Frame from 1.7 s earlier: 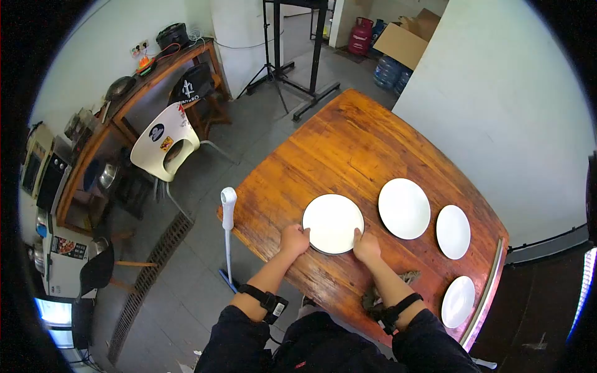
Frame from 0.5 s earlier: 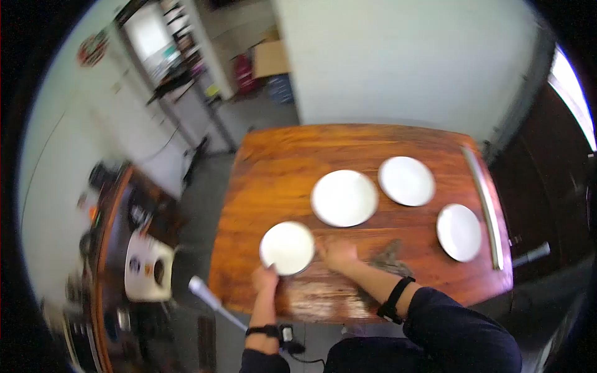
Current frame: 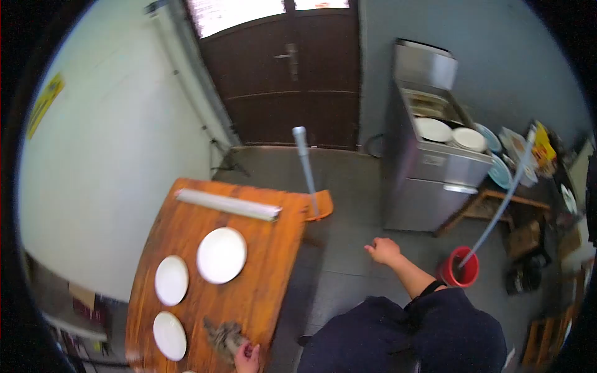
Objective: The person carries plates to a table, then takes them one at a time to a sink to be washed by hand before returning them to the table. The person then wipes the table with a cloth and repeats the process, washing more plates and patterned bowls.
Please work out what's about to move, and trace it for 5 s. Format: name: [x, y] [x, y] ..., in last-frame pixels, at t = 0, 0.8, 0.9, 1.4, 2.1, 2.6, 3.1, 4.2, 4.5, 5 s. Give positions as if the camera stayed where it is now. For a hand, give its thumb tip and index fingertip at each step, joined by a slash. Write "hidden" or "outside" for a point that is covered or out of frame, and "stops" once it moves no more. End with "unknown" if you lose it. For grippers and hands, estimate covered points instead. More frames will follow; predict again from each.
small white plate with dark rim: [469, 138] [469, 138] [469, 138] [469, 138] [469, 138] [478, 130] [444, 101] [423, 126] [427, 120] [426, 104]
left hand: [257, 347]/[251, 343] [384, 158]/[381, 152] [390, 140]/[389, 134] [405, 114]/[405, 111] [413, 106]/[411, 103] [410, 101]/[409, 98] [418, 95]/[417, 90] [420, 100]/[422, 98] stops
right hand: [366, 249]/[375, 249] [474, 176]/[474, 179] [469, 154]/[470, 156] [481, 134]/[487, 137] [484, 140]/[485, 143] [493, 130]/[493, 131] [454, 93]/[455, 95] [437, 123]/[436, 124] [439, 114]/[436, 114] [432, 104]/[428, 103]

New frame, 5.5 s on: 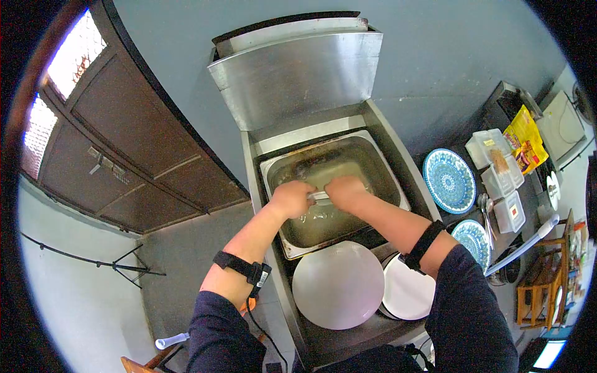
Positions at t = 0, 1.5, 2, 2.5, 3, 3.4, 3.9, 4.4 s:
small white plate with dark rim: [320, 196] [333, 197] [326, 201] [321, 185] [303, 177] [315, 200] [338, 197] [452, 309]
left hand: [312, 203]/[313, 193] [306, 211]/[306, 207] [304, 210]/[298, 193] [258, 265]/[246, 237] [239, 300]/[228, 277] [234, 302]/[225, 278] [257, 298]/[253, 274] outside/[323, 362]
right hand: [338, 197]/[332, 191] [356, 197]/[345, 186] [355, 199]/[345, 192] [368, 192]/[351, 179] [362, 189]/[344, 173] [358, 213]/[347, 199] [358, 214]/[366, 205] [462, 325]/[462, 310]

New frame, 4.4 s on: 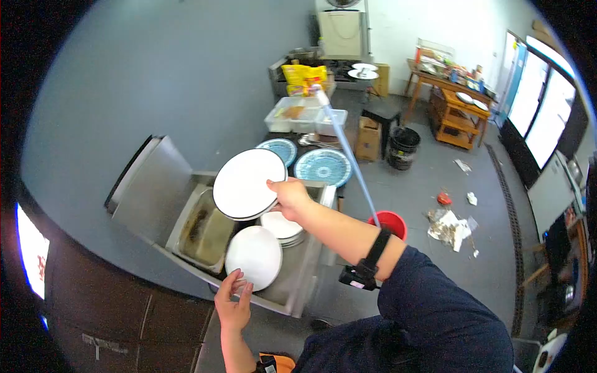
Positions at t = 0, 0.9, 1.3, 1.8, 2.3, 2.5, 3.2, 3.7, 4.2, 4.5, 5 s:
small white plate with dark rim: [250, 185] [547, 289] [555, 335] hidden hidden hidden hidden hidden hidden hidden hidden
left hand: [250, 287]/[239, 272] [493, 263]/[491, 253] [537, 272]/[539, 269] [539, 348]/[539, 351] unknown
right hand: [268, 182]/[267, 180] [541, 305]/[539, 304] [541, 351]/[539, 351] unknown

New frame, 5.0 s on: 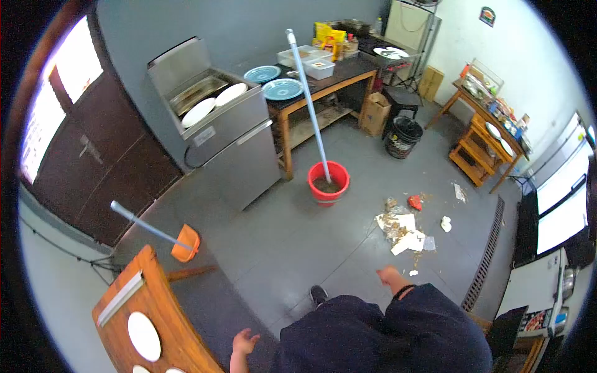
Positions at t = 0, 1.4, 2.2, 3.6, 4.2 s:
left hand: [257, 339]/[247, 332] [179, 156]/[173, 155] [159, 149]/[154, 148] [158, 150]/[153, 148] [157, 142]/[153, 141]
right hand: [374, 270]/[382, 279] [236, 87]/[237, 87] [205, 105]/[212, 99] [206, 103]/[212, 101] [208, 91]/[211, 91]

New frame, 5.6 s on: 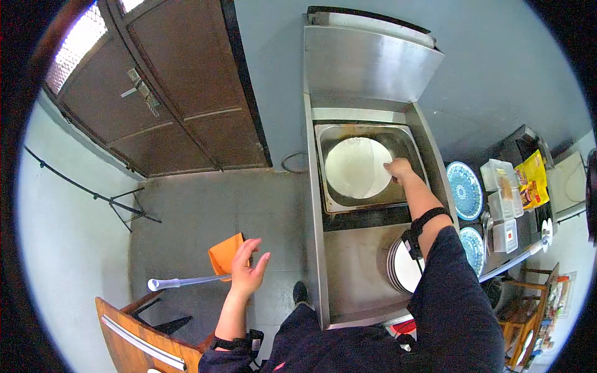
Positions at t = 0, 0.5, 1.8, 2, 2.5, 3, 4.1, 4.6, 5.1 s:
large white plate: [358, 168] [355, 171] [377, 161] [359, 160] [370, 162] [371, 161] [380, 160] [380, 175] [376, 178]
left hand: [268, 256]/[259, 241] [273, 254]/[265, 239] [327, 139]/[323, 111] [348, 162]/[348, 140] [361, 163]/[359, 161] [350, 160]/[348, 156] [266, 281]/[248, 258] [249, 286]/[235, 264] [240, 279]/[230, 258]
right hand: [383, 165]/[387, 166] [381, 169]/[383, 170] [393, 150]/[393, 149] [381, 156]/[378, 153] [378, 163]/[375, 161] [388, 166]/[381, 157] [420, 162]/[406, 148] [418, 177]/[406, 164] [414, 181]/[403, 166]

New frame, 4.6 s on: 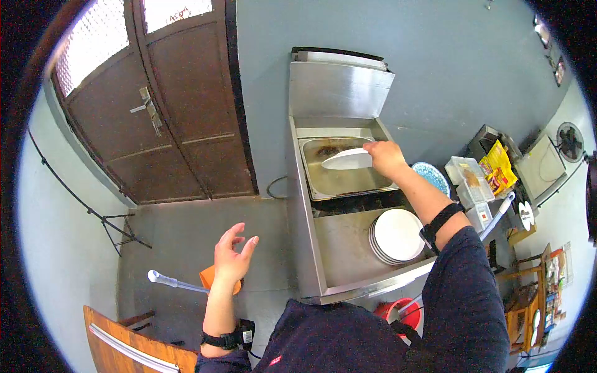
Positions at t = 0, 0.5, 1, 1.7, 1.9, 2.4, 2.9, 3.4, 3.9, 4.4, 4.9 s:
large white plate: [350, 159] [347, 162] [387, 136] [459, 308] [434, 347] outside outside outside outside hidden hidden
left hand: [255, 241]/[243, 225] [246, 240]/[238, 224] [248, 247]/[243, 232] [341, 361]/[339, 345] outside outside unknown
right hand: [378, 156]/[368, 149] [376, 159]/[366, 151] [406, 146]/[409, 142] [470, 324]/[468, 311] [448, 358]/[446, 348] outside outside outside outside unknown

